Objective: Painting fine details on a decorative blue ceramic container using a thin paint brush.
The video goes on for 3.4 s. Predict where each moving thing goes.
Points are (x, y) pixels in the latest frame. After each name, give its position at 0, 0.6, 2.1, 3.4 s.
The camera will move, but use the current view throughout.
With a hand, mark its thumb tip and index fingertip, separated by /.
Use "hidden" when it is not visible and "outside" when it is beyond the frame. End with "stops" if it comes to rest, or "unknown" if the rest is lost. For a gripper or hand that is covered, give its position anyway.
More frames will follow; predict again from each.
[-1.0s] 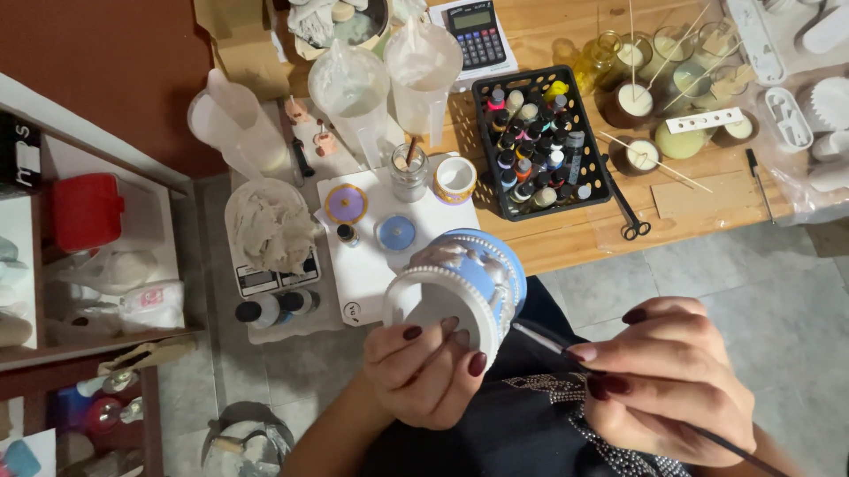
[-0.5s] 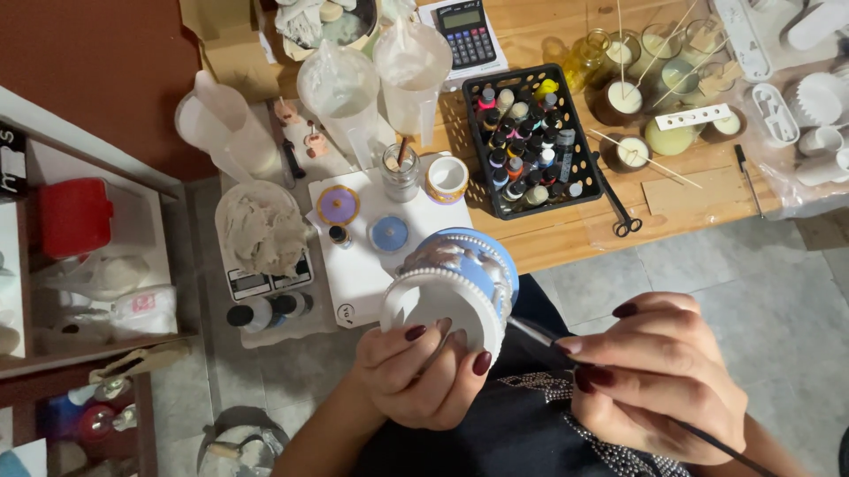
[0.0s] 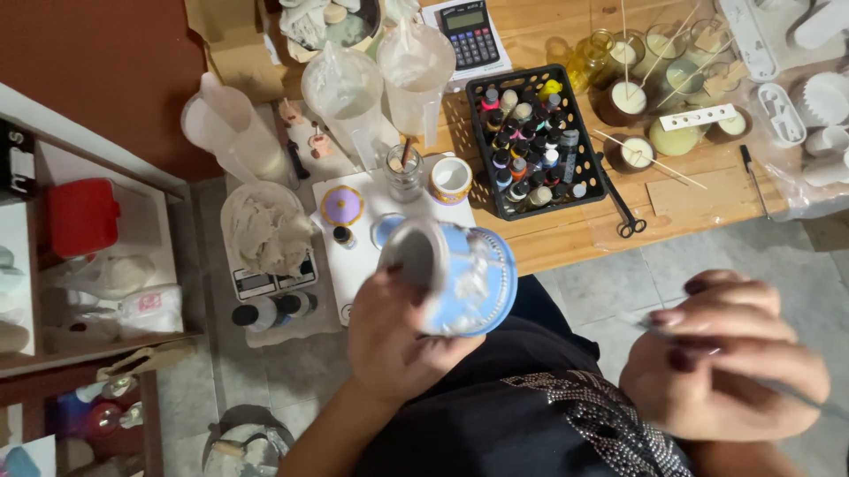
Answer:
blue ceramic container with white horse relief: (448, 276) (471, 288) (394, 283) (438, 320)
thin black paint brush: (749, 375) (721, 326) hidden (634, 344)
left hand: (468, 318)/(434, 295) (482, 337)/(423, 277) (404, 331)/(366, 279) (445, 353)/(405, 282)
right hand: (681, 344)/(720, 342) (676, 304)/(698, 299) (423, 289)/(415, 271) (565, 327)/(583, 324)

